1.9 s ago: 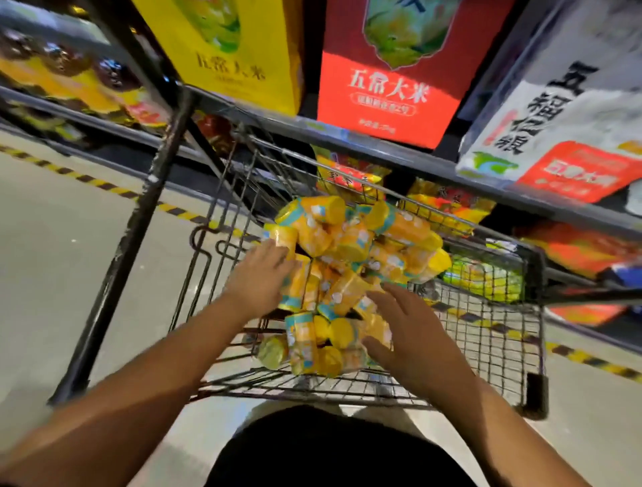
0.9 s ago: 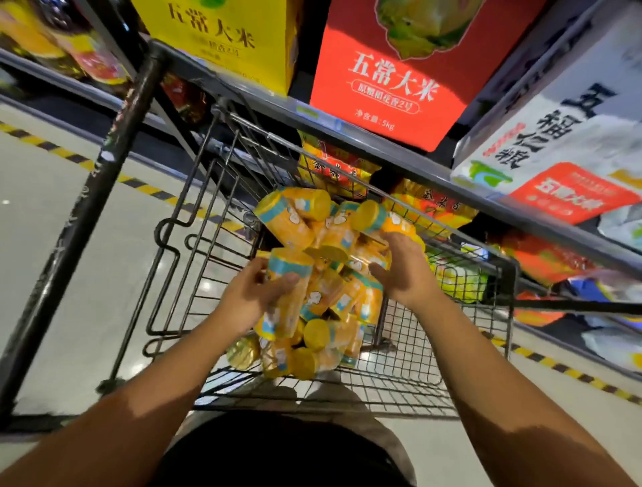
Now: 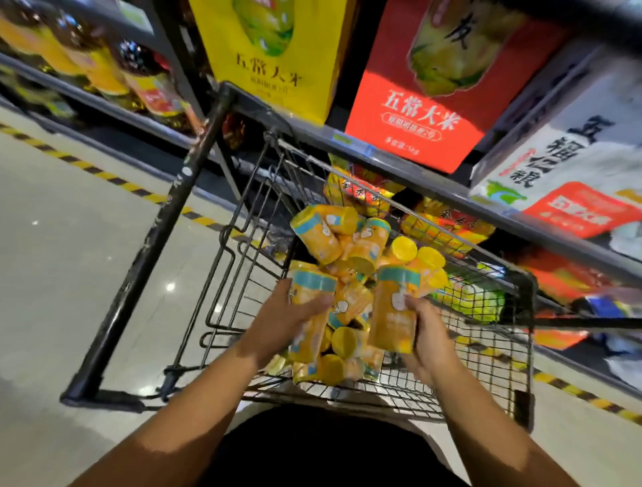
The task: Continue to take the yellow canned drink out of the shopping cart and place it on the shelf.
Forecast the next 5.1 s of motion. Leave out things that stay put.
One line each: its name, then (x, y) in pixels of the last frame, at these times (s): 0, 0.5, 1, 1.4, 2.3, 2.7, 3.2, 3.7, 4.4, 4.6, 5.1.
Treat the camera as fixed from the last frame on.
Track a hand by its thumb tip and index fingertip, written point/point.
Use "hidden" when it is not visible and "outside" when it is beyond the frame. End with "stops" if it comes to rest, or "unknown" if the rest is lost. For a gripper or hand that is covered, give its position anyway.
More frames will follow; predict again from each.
yellow can with teal band: (309, 315) (362, 316) outside outside outside outside outside hidden hidden hidden hidden
yellow can with teal band: (394, 308) (458, 363) outside outside outside outside hidden hidden hidden hidden hidden
left hand: (332, 294)/(315, 283) (405, 345)/(389, 299) outside outside outside outside unknown
right hand: (401, 293)/(385, 292) (440, 365)/(441, 320) outside outside outside outside unknown

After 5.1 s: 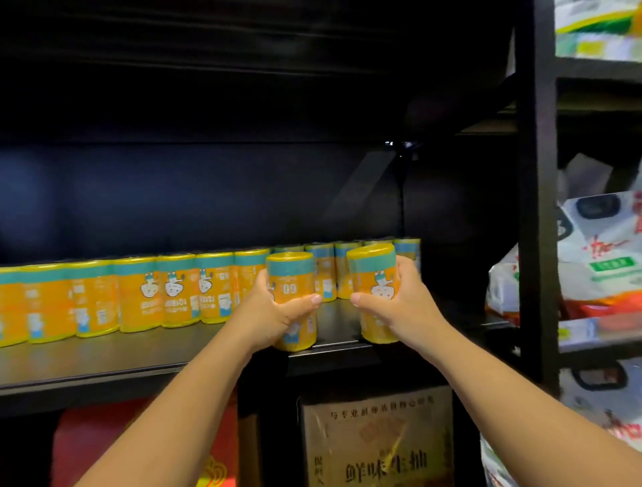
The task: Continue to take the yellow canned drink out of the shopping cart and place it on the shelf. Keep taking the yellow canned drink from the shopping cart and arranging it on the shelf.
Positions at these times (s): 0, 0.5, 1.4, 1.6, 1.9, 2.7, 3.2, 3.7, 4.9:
yellow can with teal band: (293, 300) (293, 285) (287, 276) (288, 281) (288, 281) (288, 281) (288, 281) (288, 281) hidden
yellow can with teal band: (376, 292) (368, 279) (367, 280) (365, 280) (344, 279) (322, 277) (321, 281) (321, 281) hidden
left hand: (321, 293)/(287, 265) (323, 281)/(279, 301) (316, 310)/(301, 291) (300, 326)/(285, 319) (287, 325)/(276, 327) (277, 324)/(271, 328) (288, 339)/(280, 324) outside unknown
right hand: (350, 299)/(374, 262) (359, 312)/(383, 276) (366, 310)/(383, 279) (362, 308)/(381, 279) (335, 302)/(362, 275) (311, 298)/(341, 272) (343, 333)/(352, 311) outside unknown

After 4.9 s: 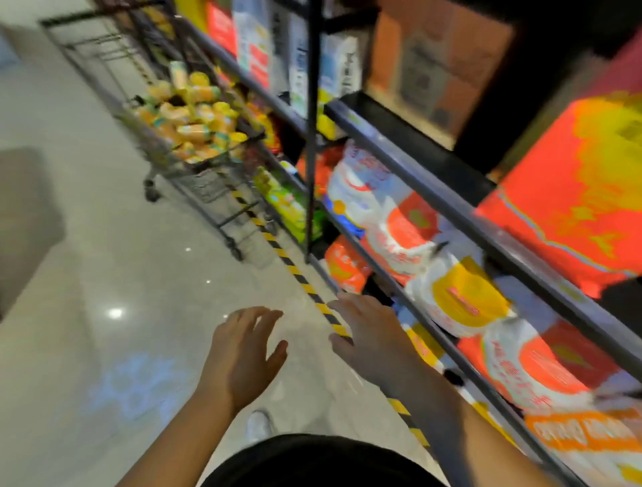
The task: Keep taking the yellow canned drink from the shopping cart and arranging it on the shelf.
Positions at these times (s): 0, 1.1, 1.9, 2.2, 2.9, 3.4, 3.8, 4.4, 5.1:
yellow can with teal band: hidden (168, 130) (168, 130) (168, 130) (168, 130) (168, 130) (168, 130) (167, 110) (153, 78)
yellow can with teal band: hidden hidden hidden hidden hidden (159, 105) (159, 105) (163, 122) (151, 73)
left hand: (283, 344)/(276, 322) (141, 198)/(122, 188) (52, 144)/(40, 136) (72, 106)/(63, 98) (96, 51)/(99, 59) (146, 80)/(153, 80) (138, 89)/(165, 96) (143, 91)/(166, 99) (148, 41)/(159, 58)
right hand: (328, 331)/(326, 298) (189, 189)/(180, 171) (68, 124)/(68, 111) (80, 94)/(84, 82) (130, 77)/(144, 80) (142, 58)/(161, 57) (149, 94)/(169, 100) (147, 120)/(173, 123) (143, 69)/(165, 76)

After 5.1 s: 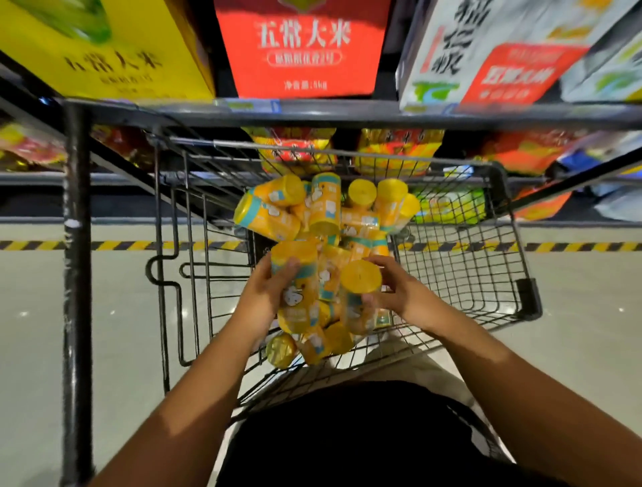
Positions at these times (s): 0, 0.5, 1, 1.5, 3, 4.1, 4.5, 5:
yellow can with teal band: (296, 286) (305, 270) (491, 289) outside outside hidden hidden hidden
yellow can with teal band: (360, 295) (406, 282) outside outside outside hidden hidden hidden
left hand: (305, 260)/(302, 253) (319, 265)/(313, 240) (571, 296)/(567, 299) outside outside unknown
right hand: (357, 306)/(361, 268) (418, 277)/(372, 250) outside/(605, 307) outside outside unknown

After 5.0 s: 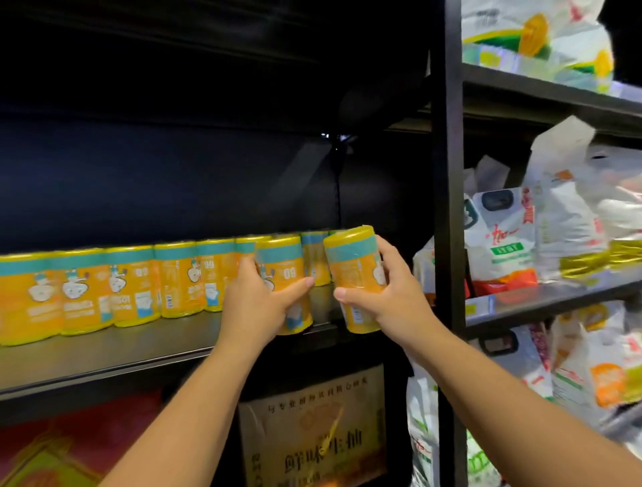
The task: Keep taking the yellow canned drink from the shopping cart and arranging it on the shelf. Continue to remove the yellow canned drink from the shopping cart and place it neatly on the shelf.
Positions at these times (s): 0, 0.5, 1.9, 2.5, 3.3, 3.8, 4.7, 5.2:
yellow can with teal band: (284, 284) (275, 277) (291, 265) (291, 265) (291, 265) (291, 265) hidden hidden
yellow can with teal band: (358, 279) (345, 269) (343, 268) (323, 262) (321, 261) (321, 261) hidden hidden
left hand: (312, 277)/(276, 265) (300, 278)/(261, 269) (318, 303)/(298, 289) (294, 314)/(282, 310) (293, 309)/(278, 300) (336, 420)/(316, 384) unknown
right hand: (334, 292)/(361, 233) (331, 286)/(343, 249) (342, 287)/(353, 254) (313, 281)/(336, 261) (320, 284)/(342, 267) (408, 433)/(401, 397) unknown

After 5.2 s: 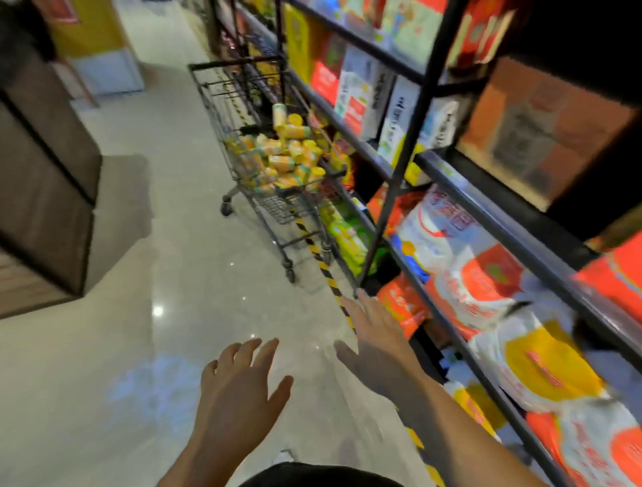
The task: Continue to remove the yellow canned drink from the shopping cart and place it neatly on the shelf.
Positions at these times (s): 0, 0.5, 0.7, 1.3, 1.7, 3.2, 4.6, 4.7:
yellow can with teal band: hidden hidden hidden hidden hidden (240, 121) (240, 111) (240, 103)
yellow can with teal band: hidden hidden hidden hidden hidden (258, 100) (264, 140) (261, 132)
left hand: (288, 382)/(273, 354) (266, 264)/(252, 243) (265, 223)/(250, 209) (219, 159)/(203, 160) (185, 155)/(179, 161) (241, 118)/(240, 120) (246, 109)/(248, 110) (245, 98)/(248, 106)
right hand: (335, 339)/(344, 292) (303, 265)/(309, 234) (314, 230)/(317, 205) (240, 169)/(241, 153) (210, 142)/(215, 128) (257, 108)/(270, 107) (258, 143)/(272, 142) (253, 132)/(270, 136)

